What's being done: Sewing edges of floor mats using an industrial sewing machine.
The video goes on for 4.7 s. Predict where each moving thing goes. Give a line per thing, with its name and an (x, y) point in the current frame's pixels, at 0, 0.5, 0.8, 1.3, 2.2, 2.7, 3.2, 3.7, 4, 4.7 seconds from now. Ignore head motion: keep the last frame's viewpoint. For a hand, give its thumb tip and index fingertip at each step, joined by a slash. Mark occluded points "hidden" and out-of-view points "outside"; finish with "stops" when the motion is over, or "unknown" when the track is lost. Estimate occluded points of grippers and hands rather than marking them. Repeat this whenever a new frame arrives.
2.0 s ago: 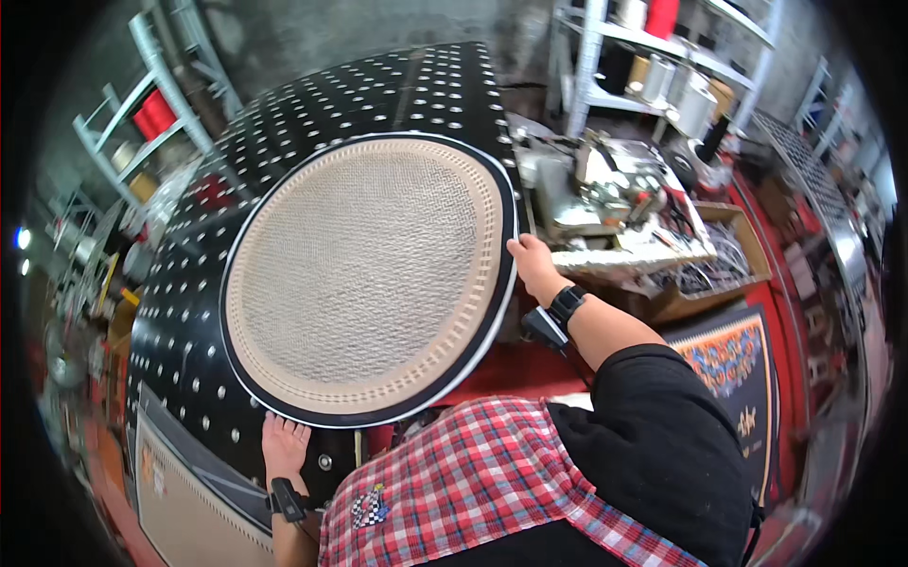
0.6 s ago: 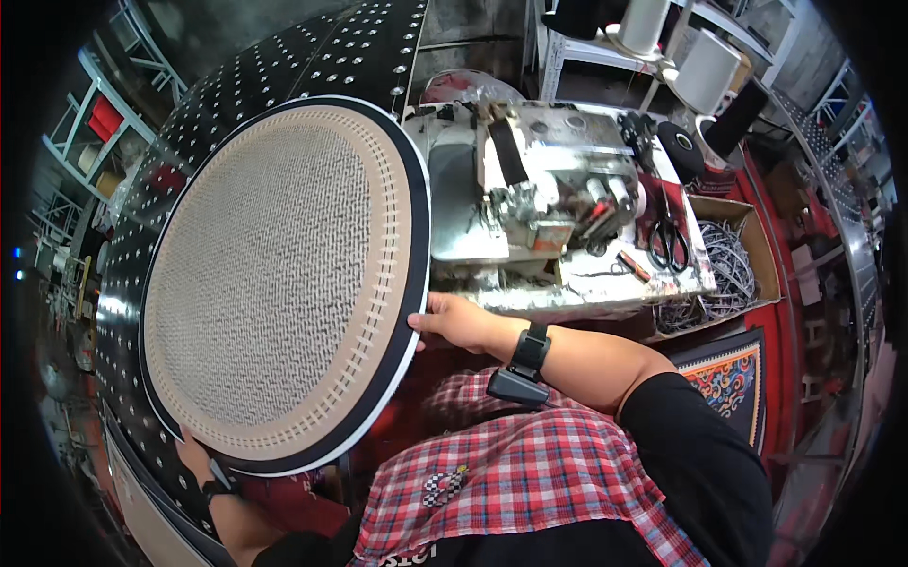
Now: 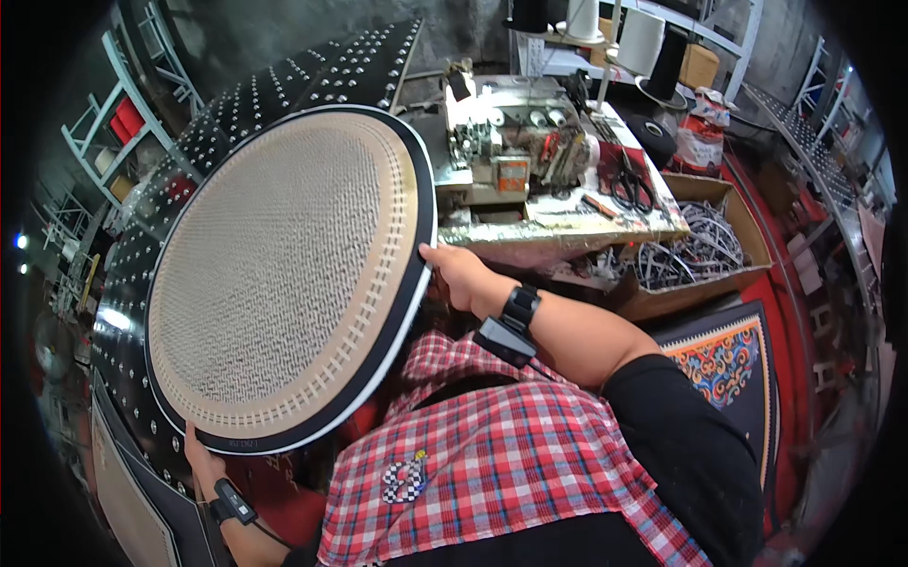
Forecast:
round beige woven mat with black border: (287, 276) (274, 264) (280, 202) (256, 206) stops
left hand: (190, 424)/(198, 417) (187, 424)/(194, 415) (279, 409)/(277, 370) (466, 305)/(481, 287) (482, 291)/(479, 298) (478, 295)/(478, 297) (482, 293)/(486, 281) (461, 309)/(465, 286) (454, 312)/(462, 291) (473, 291)/(468, 286)
right hand: (423, 251)/(414, 256) (419, 208)/(404, 216) (509, 141)/(481, 143) (558, 108)/(545, 116) (510, 146)/(486, 171) (507, 152)/(490, 174) (510, 151)/(494, 167) (463, 140)/(445, 163) (455, 143)/(441, 163) (470, 147)/(462, 164)

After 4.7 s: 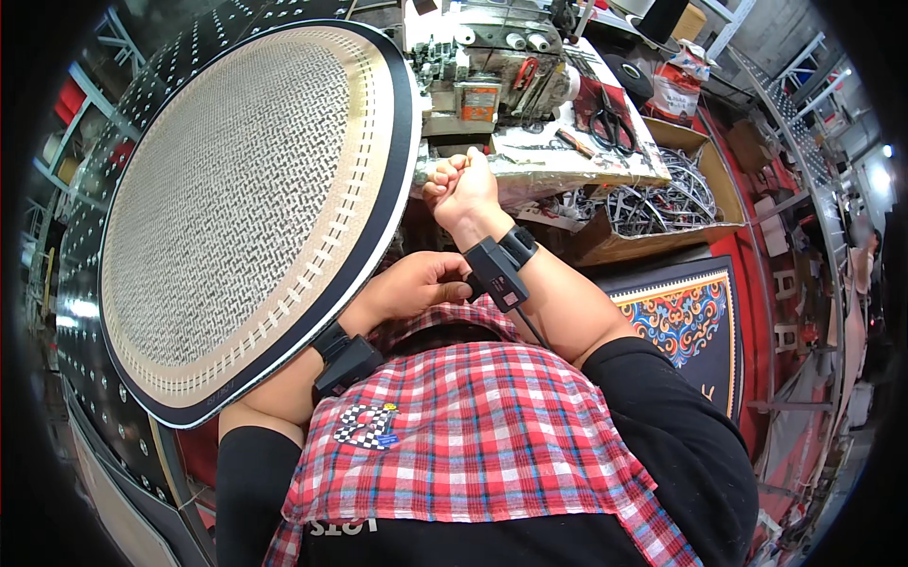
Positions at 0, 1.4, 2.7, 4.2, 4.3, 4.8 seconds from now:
left hand: (473, 291)/(467, 287) (515, 283)/(518, 265) (500, 192)/(502, 186) (449, 13)/(478, 26) (547, 122)/(539, 127) (523, 216)/(512, 209)
right hand: (469, 147)/(460, 164) (525, 141)/(518, 157) (443, 314)/(432, 305) (497, 271)/(469, 258) (498, 273)/(473, 260) (497, 274)/(475, 262)

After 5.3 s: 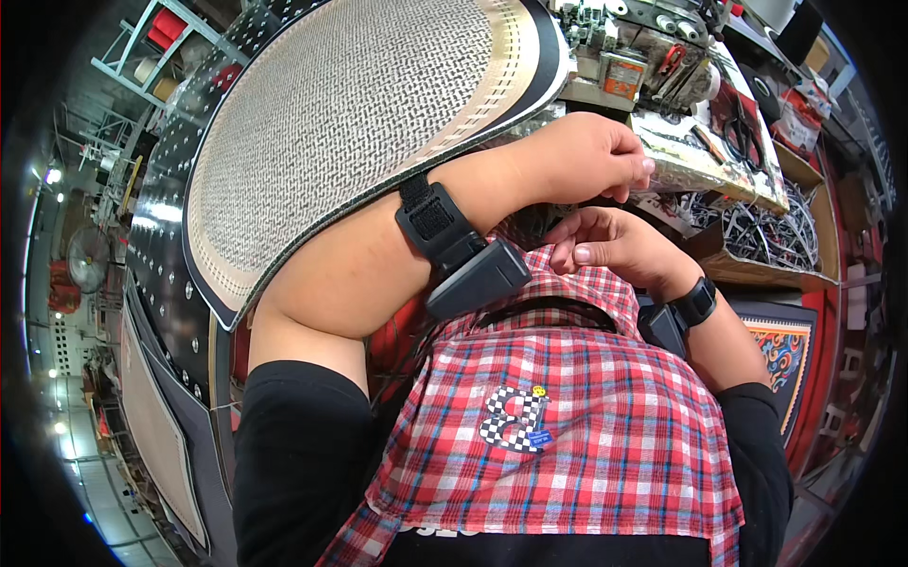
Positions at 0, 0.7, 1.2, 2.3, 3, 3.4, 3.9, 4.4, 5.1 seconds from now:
round beige woven mat with black border: (355, 135) (355, 135) (348, 112) (371, 89) (374, 78) (367, 71) (365, 77) (361, 81) (358, 84)
left hand: (647, 173)/(630, 181) (622, 101)/(640, 128) (250, 307)/(267, 278) (222, 266)/(238, 260) (248, 273)/(259, 266) (292, 290)/(297, 277) (273, 285)/(282, 269) (271, 286)/(284, 269) (321, 289)/(326, 269)
right hand: (576, 253)/(555, 240) (575, 249)/(556, 239) (552, 128)/(533, 139) (542, 112)/(522, 117) (530, 119)/(516, 125) (529, 124)/(515, 130) (530, 135)/(521, 142) (526, 141)/(517, 147) (526, 142)/(518, 148)

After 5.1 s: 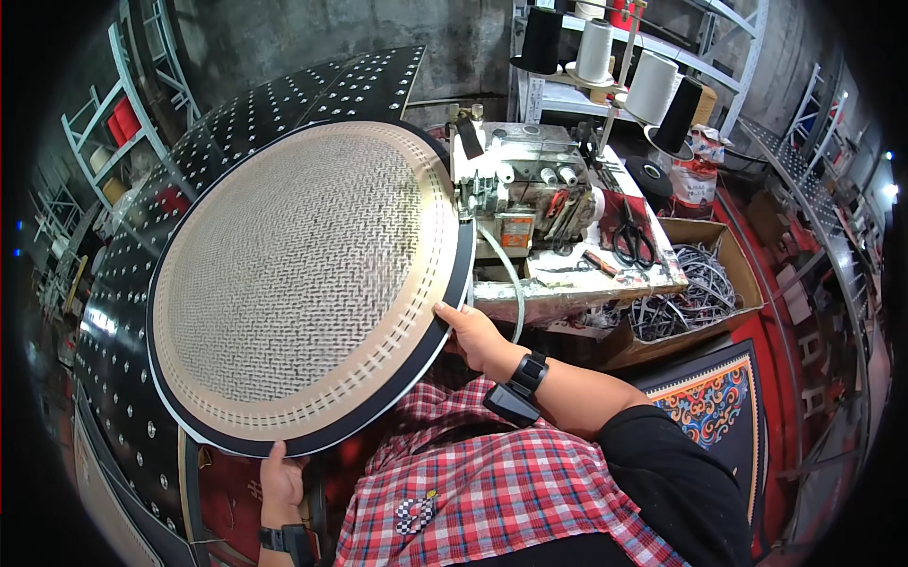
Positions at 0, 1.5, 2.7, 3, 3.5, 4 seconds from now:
long gray-white strip of mat edge trim: (514, 281) (486, 312) (478, 362) (479, 368) (483, 372) (489, 365)
left hand: (277, 443)/(278, 424) (262, 437)/(259, 418) (285, 441)/(285, 422) (256, 425)/(261, 413) (267, 434)/(267, 417) (269, 439)/(271, 419)
right hand: (437, 306)/(431, 311) (501, 347)/(491, 341) (515, 394)/(511, 399) (513, 389)/(512, 397) (513, 389)/(513, 397) (520, 369)/(521, 356)

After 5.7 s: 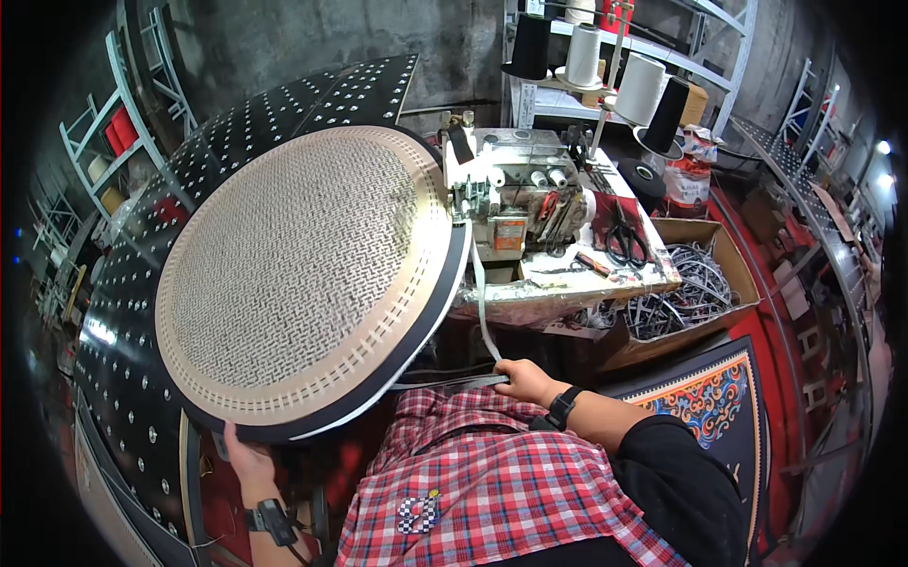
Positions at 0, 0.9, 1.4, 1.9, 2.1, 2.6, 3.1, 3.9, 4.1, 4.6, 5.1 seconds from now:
round beige woven mat with black border: (308, 281) (305, 280) (305, 283) (306, 282) (307, 278) (308, 272) (304, 244) (299, 221) stops
long gray-white strip of mat edge trim: (490, 354) (452, 330) (439, 385) (435, 383) (435, 371) (434, 359) (420, 338) (662, 253) (744, 184) (777, 157) hidden
left hand: (239, 419)/(247, 404) (286, 424)/(287, 409) (353, 403)/(362, 414) (403, 361)/(408, 373) (411, 345)/(416, 346) (421, 321)/(422, 313) (397, 283)/(401, 287) (350, 334)/(359, 346) (349, 359)/(355, 369) (342, 382)/(348, 390) (363, 304)/(362, 319)
right hand: (496, 387)/(497, 375) (468, 333)/(470, 321) (415, 346)/(412, 362) (421, 299)/(411, 310) (427, 284)/(414, 295) (432, 263)/(422, 277) (421, 237)/(417, 259) (713, 215)/(714, 200) (776, 163)/(779, 158) (810, 152)/(816, 157) (624, 256)/(625, 253)

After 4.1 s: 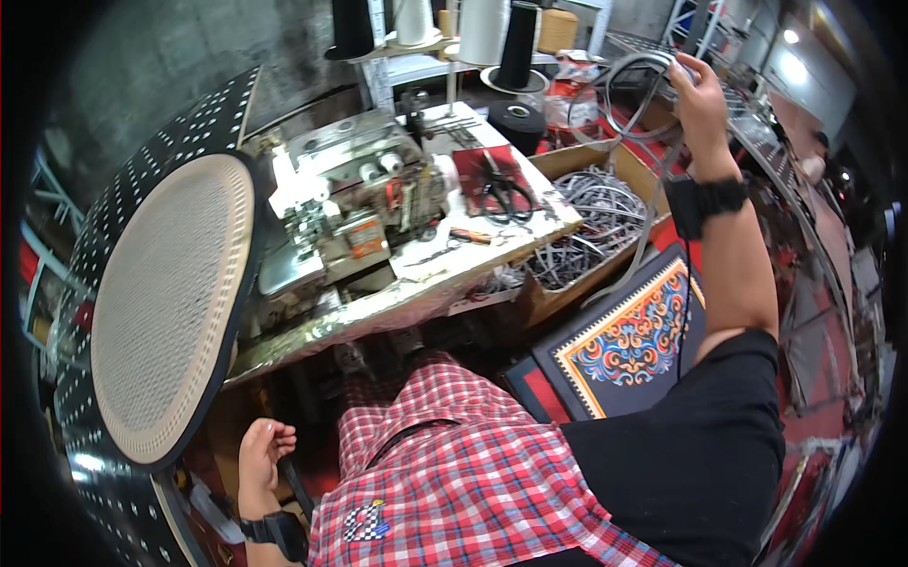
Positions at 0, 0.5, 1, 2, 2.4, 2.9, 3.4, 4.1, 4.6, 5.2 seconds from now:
round beige woven mat with black border: (173, 305) (173, 305) (173, 305) (161, 311) (160, 305) (161, 298) (157, 300) (155, 315) (161, 350) (239, 344)
long gray-white strip of mat edge trim: (638, 102) (675, 63) hidden hidden hidden hidden hidden hidden hidden hidden
orange and black lighter: (470, 235) (470, 235) (470, 235) (298, 267) (233, 252) (236, 247) (222, 245) (227, 231) (211, 267) (236, 255)
left hand: (268, 420)/(278, 426) (275, 441)/(283, 446) (252, 368)/(258, 382) (236, 246)/(235, 237) (233, 252)/(231, 236) (234, 251)/(234, 237) (226, 248)/(228, 234) (200, 250)/(206, 235) (215, 336)/(212, 320) (172, 474)/(175, 468)
right hand: (675, 70)/(678, 64) (716, 51)/(725, 56) (516, 215)/(518, 211) (307, 273)/(311, 268) (253, 227)/(250, 263) (258, 233)/(249, 255) (246, 226)/(238, 252) (226, 236)/(243, 242) (201, 270)/(216, 274) (244, 283)/(272, 247)

